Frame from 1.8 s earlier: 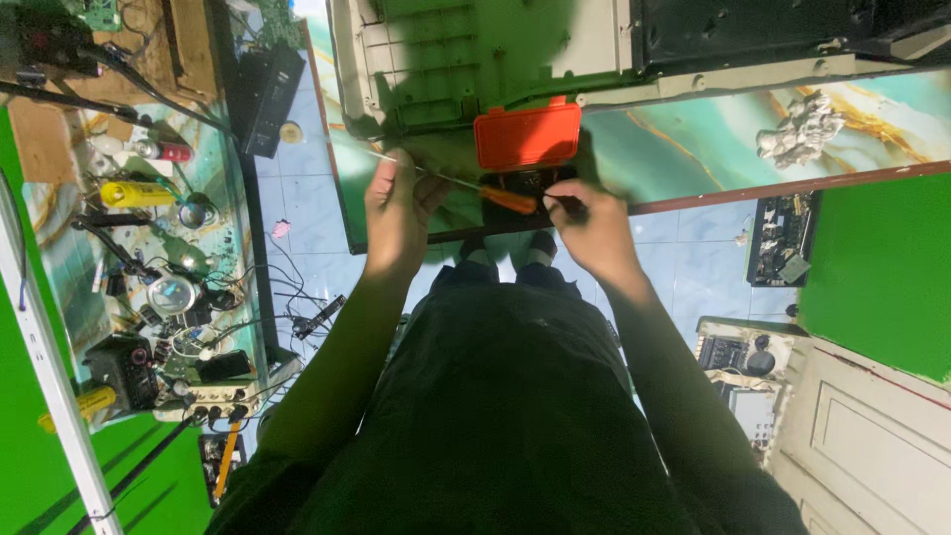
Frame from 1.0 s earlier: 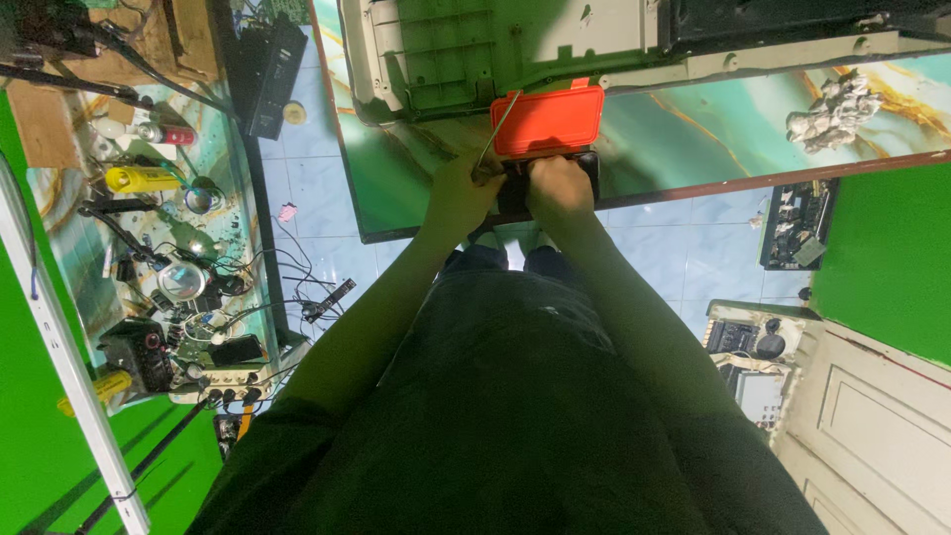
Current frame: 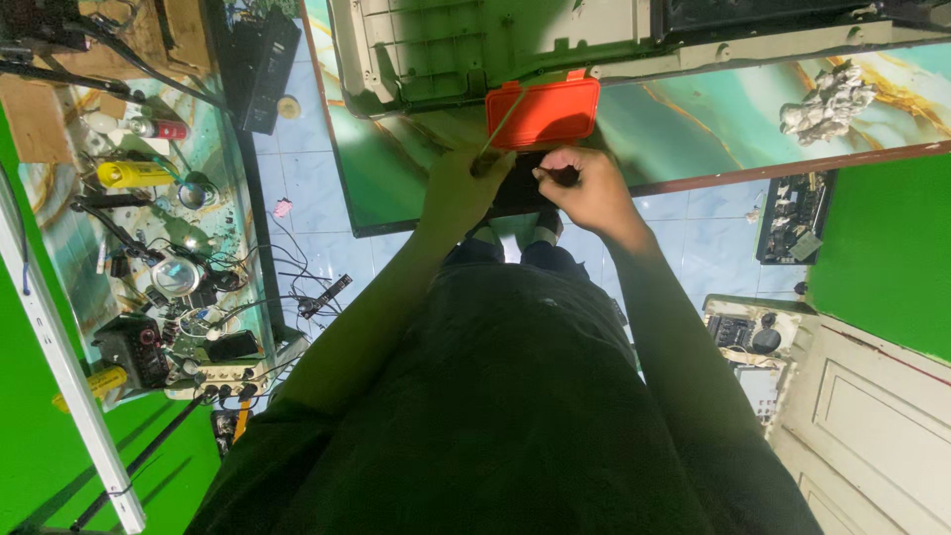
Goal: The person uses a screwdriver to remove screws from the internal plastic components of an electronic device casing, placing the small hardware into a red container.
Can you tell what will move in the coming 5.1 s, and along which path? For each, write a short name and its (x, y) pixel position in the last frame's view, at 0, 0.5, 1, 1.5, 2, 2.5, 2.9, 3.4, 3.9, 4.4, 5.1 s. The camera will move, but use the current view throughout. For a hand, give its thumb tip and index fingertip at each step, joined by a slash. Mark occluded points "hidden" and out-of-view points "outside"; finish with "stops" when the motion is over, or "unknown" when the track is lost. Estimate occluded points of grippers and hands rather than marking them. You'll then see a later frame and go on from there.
orange-handled screwdriver: (484, 152) (484, 174) (490, 163) (552, 149) (600, 139) (635, 136) (645, 137) (641, 151) (637, 147) (682, 188) (779, 222)
left hand: (510, 158)/(504, 164) (535, 171)/(541, 161) (536, 155)/(542, 159) (580, 180)/(568, 173) (590, 169)/(601, 168) (610, 164)/(634, 161) (620, 168)/(626, 171) (571, 130)/(578, 139) (598, 151)/(595, 161) (573, 151)/(575, 143) (571, 149)/(576, 144)
right hand: (539, 177)/(544, 169) (550, 186)/(557, 174) (562, 170)/(556, 156) (560, 132)/(559, 117) (630, 107)/(634, 130) (672, 88)/(657, 104) (682, 87)/(666, 102) (712, 100)/(709, 94) (666, 135)/(682, 99) (673, 142)/(666, 117) (642, 184)/(636, 174)

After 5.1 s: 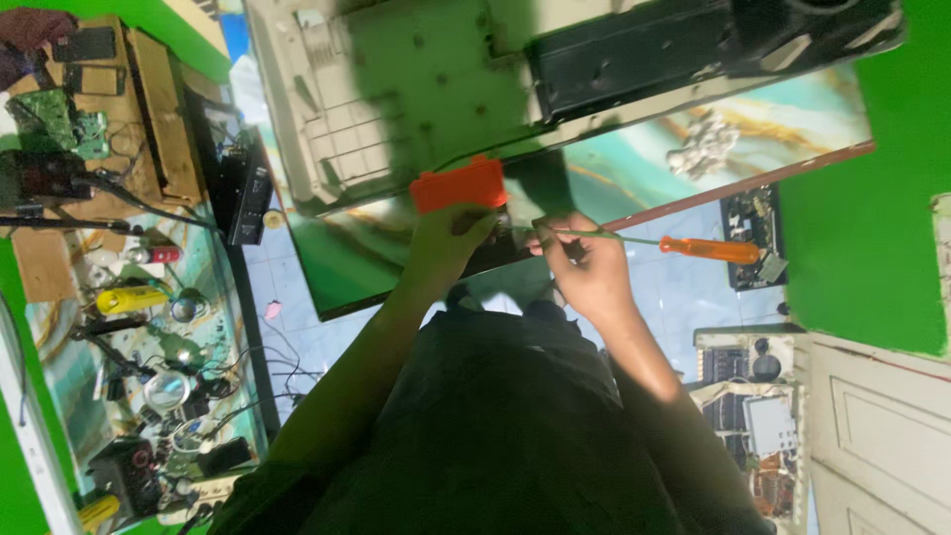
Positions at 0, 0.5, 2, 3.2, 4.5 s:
orange-handled screwdriver: (654, 242) (731, 247) (848, 42) outside (707, 0)
left hand: (488, 220)/(492, 216) (556, 215)/(563, 206) (670, 68)/(660, 64) (664, 37)/(667, 27) (637, 48)/(632, 51)
right hand: (543, 235)/(537, 229) (626, 235)/(621, 220) (737, 44)/(736, 33) (694, 10)/(687, 12) (682, 23)/(675, 21)

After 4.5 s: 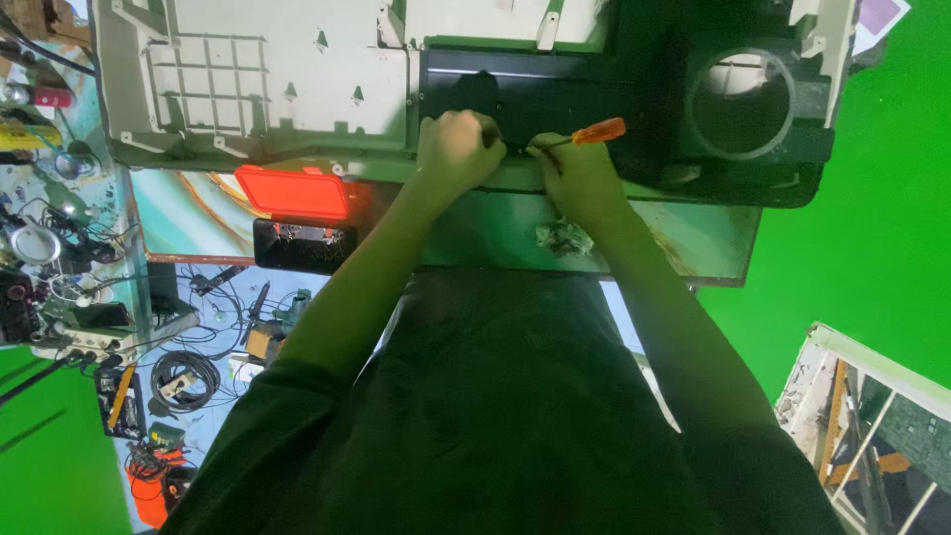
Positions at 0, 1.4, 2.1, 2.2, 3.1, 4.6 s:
orange-handled screwdriver: (569, 140) (570, 135) (564, 126) (568, 121) (566, 118) (574, 127)
left hand: (499, 146)/(498, 143) (516, 155)/(505, 147) (509, 111)/(525, 82) (541, 121)/(556, 84) (563, 133)/(585, 104) (572, 144)/(594, 119)

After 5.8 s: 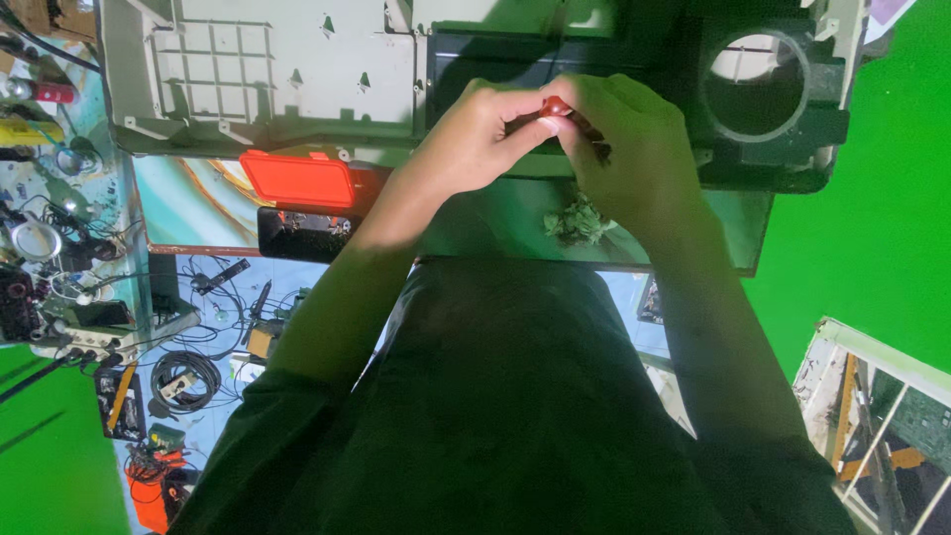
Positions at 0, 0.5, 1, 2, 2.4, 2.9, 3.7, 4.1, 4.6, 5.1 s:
orange-handled screwdriver: (554, 108) (554, 111) (562, 100) (560, 105) (567, 121) (580, 109) (571, 119) (571, 109) (568, 119) (562, 123)
left hand: (558, 126)/(561, 119) (556, 123)/(560, 122) (550, 122)/(560, 109) (559, 127)/(565, 112) (571, 134)/(587, 106) (567, 126)/(583, 98) (562, 139)/(569, 131) (570, 125)/(587, 106) (554, 141)/(565, 125) (559, 142)/(563, 122)
right hand: (554, 120)/(553, 99) (550, 110)/(538, 82) (547, 104)/(555, 81) (541, 107)/(567, 97) (562, 125)/(569, 105) (559, 113)/(584, 109) (550, 118)/(582, 118) (563, 119)/(580, 108) (549, 118)/(576, 117) (543, 126)/(571, 121)

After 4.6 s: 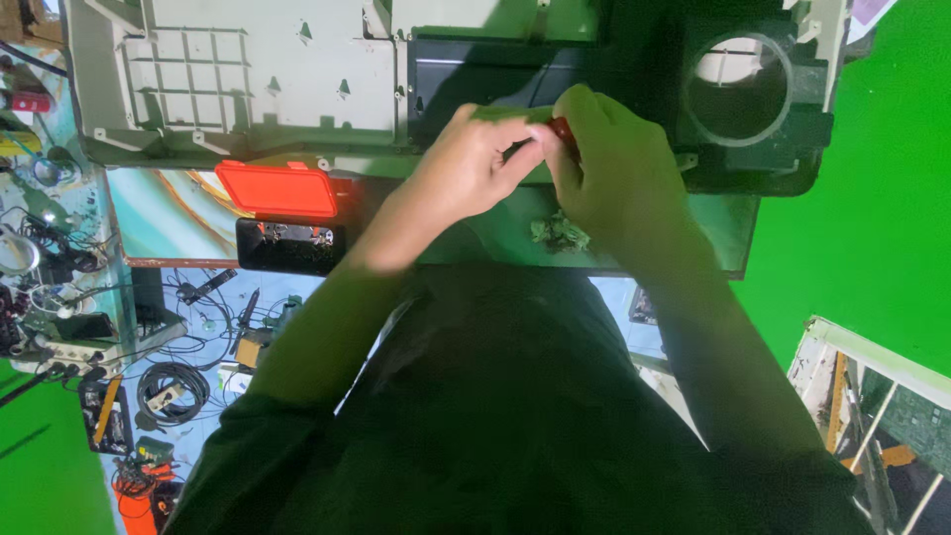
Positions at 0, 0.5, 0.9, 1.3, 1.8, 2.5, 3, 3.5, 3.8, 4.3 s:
orange-handled screwdriver: (557, 128) (551, 132) (552, 135) (550, 129) (548, 133) (544, 141) (546, 149) (536, 144) (539, 141) (555, 141)
left hand: (543, 149)/(554, 134) (549, 150)/(553, 130) (554, 153)/(562, 131) (552, 148)/(559, 131) (551, 152)/(566, 142) (542, 162)/(544, 157) (548, 167)/(558, 145) stops
right hand: (537, 127)/(564, 127) (531, 135)/(559, 130) (549, 137)/(561, 126) (539, 128)/(559, 132) (544, 140)/(568, 136) (535, 140)/(567, 150) (537, 154)/(554, 149) (529, 152)/(542, 141) (530, 145)/(561, 145) (546, 151)/(550, 136)

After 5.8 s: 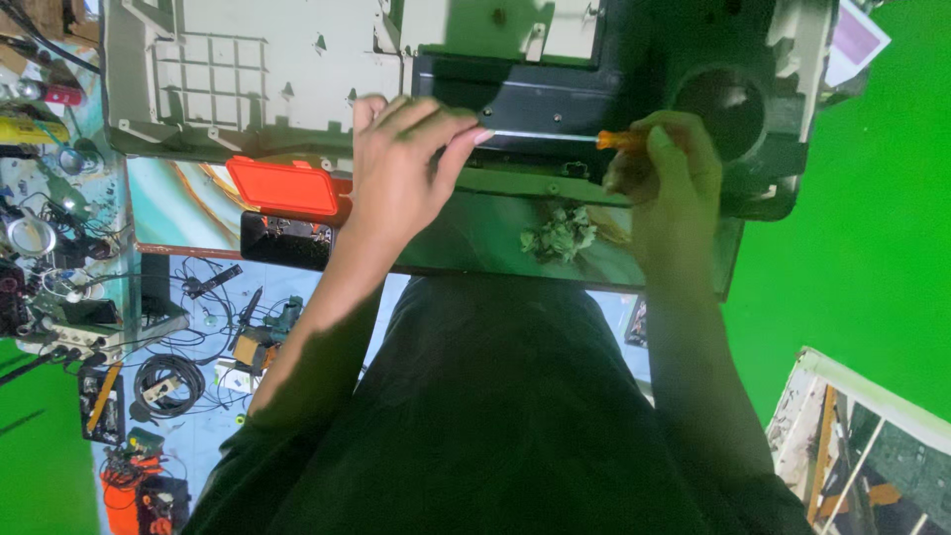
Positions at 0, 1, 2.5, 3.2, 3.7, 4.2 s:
orange-handled screwdriver: (572, 138) (477, 202) (107, 294) (122, 182) (150, 169) (162, 165)
left hand: (483, 133)/(471, 126) (387, 200)/(424, 181) (140, 290)/(150, 289) (154, 201)/(148, 192) (171, 186)/(169, 179) (177, 183)/(177, 172)
right hand: (657, 132)/(641, 129) (577, 190)/(558, 189) (258, 270)/(266, 265) (248, 239)/(252, 230) (213, 210)/(219, 202) (237, 199)/(232, 195)

